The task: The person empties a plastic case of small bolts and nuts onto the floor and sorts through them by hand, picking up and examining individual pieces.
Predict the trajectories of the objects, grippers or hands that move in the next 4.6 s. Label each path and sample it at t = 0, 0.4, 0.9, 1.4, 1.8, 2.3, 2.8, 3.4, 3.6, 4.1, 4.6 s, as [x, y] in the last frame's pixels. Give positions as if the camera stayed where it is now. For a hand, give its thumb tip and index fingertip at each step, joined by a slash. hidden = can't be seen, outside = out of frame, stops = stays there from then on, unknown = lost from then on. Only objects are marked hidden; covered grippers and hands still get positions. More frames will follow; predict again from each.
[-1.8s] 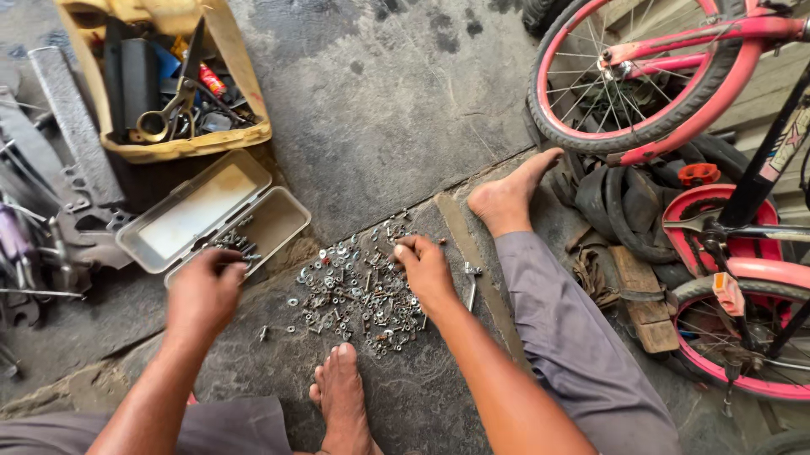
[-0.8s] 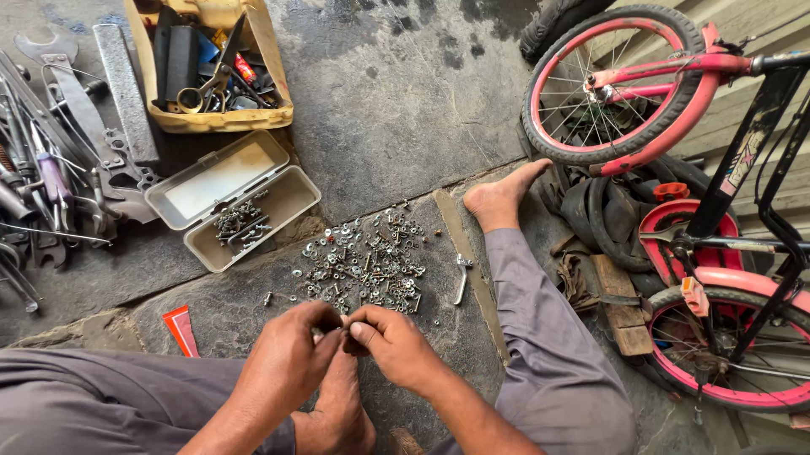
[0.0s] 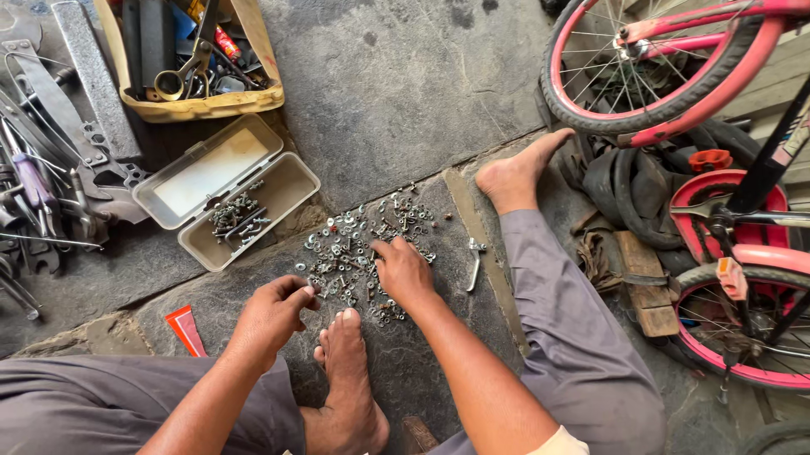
left hand: [309, 290]/[315, 294] [313, 290]/[318, 296] [310, 286]/[309, 293] [315, 293]/[307, 296] [313, 292]/[313, 295] [316, 288]/[314, 291] [316, 292]/[314, 287] [310, 285]/[315, 285] [321, 299]/[323, 302] [320, 301]/[322, 304] [322, 304]/[323, 309]
right hand: [377, 262]/[377, 244] [368, 241]/[367, 228] [380, 255]/[383, 248] [400, 271]/[397, 267] [380, 254]/[388, 252] [329, 280]/[331, 273] [322, 295]/[325, 284] [401, 290]/[396, 281] [397, 301]/[393, 291] [417, 309]/[410, 303] [398, 320]/[402, 308]

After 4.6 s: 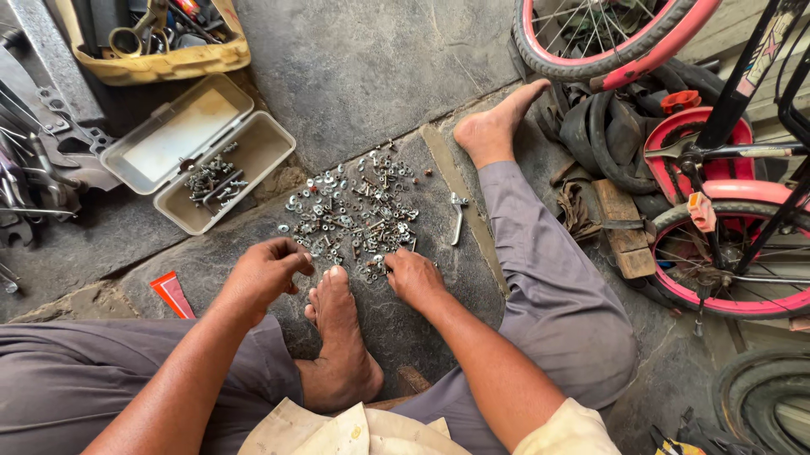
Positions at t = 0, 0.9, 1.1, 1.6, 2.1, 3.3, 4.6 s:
small steel bolt: [310, 258] [326, 261] [323, 262] [333, 262] [336, 259] [337, 267] [301, 252]
left hand: [308, 257]/[309, 263] [320, 263]/[317, 262] [322, 260]/[321, 266] [329, 263]/[324, 258] [330, 264]/[325, 259] [330, 272]/[325, 264] [287, 244]/[295, 239]
right hand: [386, 275]/[389, 263] [336, 263]/[335, 256] [334, 259]/[331, 251] [339, 251]/[330, 243] [341, 248]/[332, 241] [343, 253]/[333, 251] [410, 264]/[403, 256]

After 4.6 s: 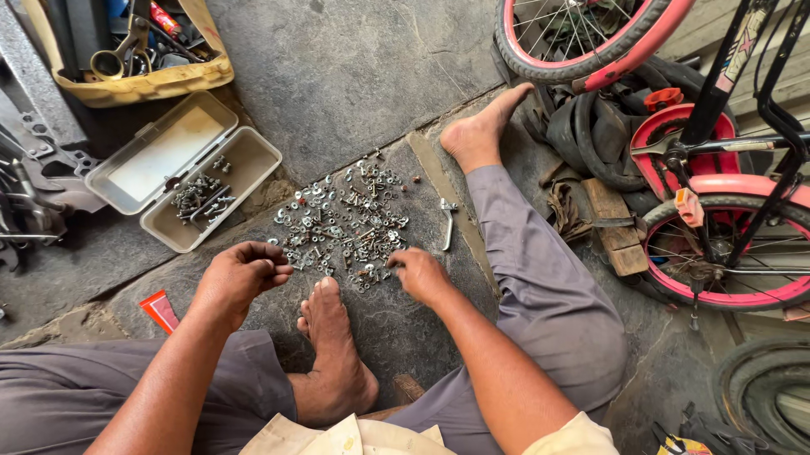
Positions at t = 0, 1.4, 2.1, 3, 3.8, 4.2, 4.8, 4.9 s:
small steel bolt: [286, 265] [315, 280] [314, 292] hidden hidden [320, 285] [323, 278] [328, 283]
left hand: [271, 259]/[279, 253] [310, 281]/[314, 279] [311, 300]/[307, 297] [277, 288]/[284, 284] [291, 270]/[309, 260] [319, 284]/[319, 302] [320, 282]/[316, 280] [325, 286]/[322, 278]
right hand: [399, 272]/[391, 263] [337, 274]/[335, 268] [326, 280]/[319, 273] [379, 254]/[380, 251] [347, 262]/[338, 259] [328, 283]/[328, 268] [335, 269]/[324, 268] [335, 268]/[323, 272]

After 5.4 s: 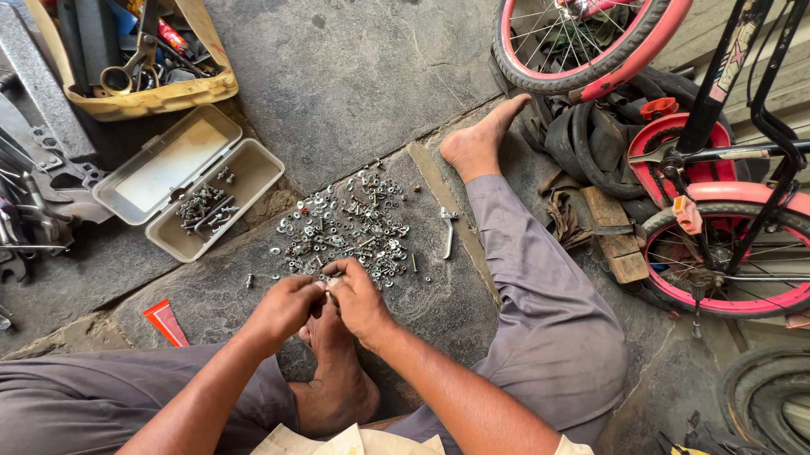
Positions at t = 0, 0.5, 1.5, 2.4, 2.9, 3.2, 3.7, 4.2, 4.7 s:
small steel bolt: [323, 286] [310, 277] [313, 279] [318, 284] [320, 284] [317, 291] [317, 286] [317, 280] [226, 232]
left hand: [319, 287]/[321, 301] [310, 278]/[309, 284] [312, 280]/[312, 279] [313, 291]/[313, 285] [315, 296]/[316, 289] [315, 298]/[314, 294] [313, 292]/[312, 286] [314, 281]/[313, 278] [230, 230]/[236, 239]
right hand: [332, 281]/[324, 273] [401, 241]/[401, 240] [320, 272]/[322, 269] [327, 285]/[321, 277] [330, 288]/[327, 282] [327, 291]/[323, 287] [327, 279]/[324, 270] [399, 236]/[401, 229] [409, 234]/[410, 228]

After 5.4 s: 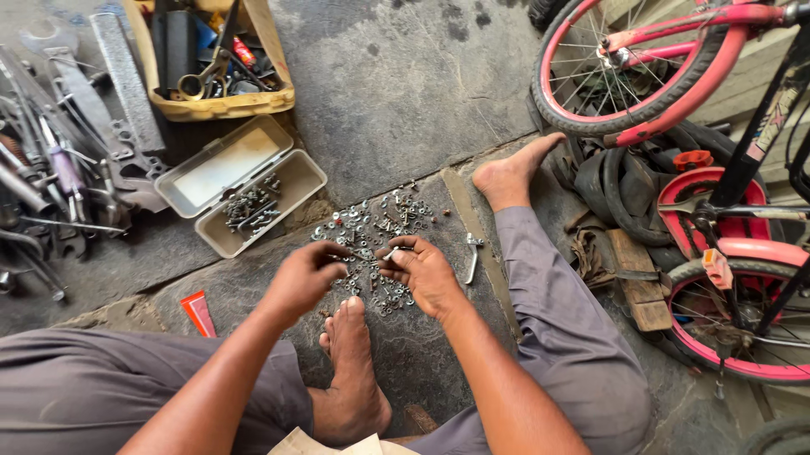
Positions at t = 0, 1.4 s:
small steel bolt: [391, 254] [365, 282]
left hand: [343, 265]/[349, 252] [362, 297]/[357, 291]
right hand: [397, 255]/[394, 244] [366, 279]/[358, 271]

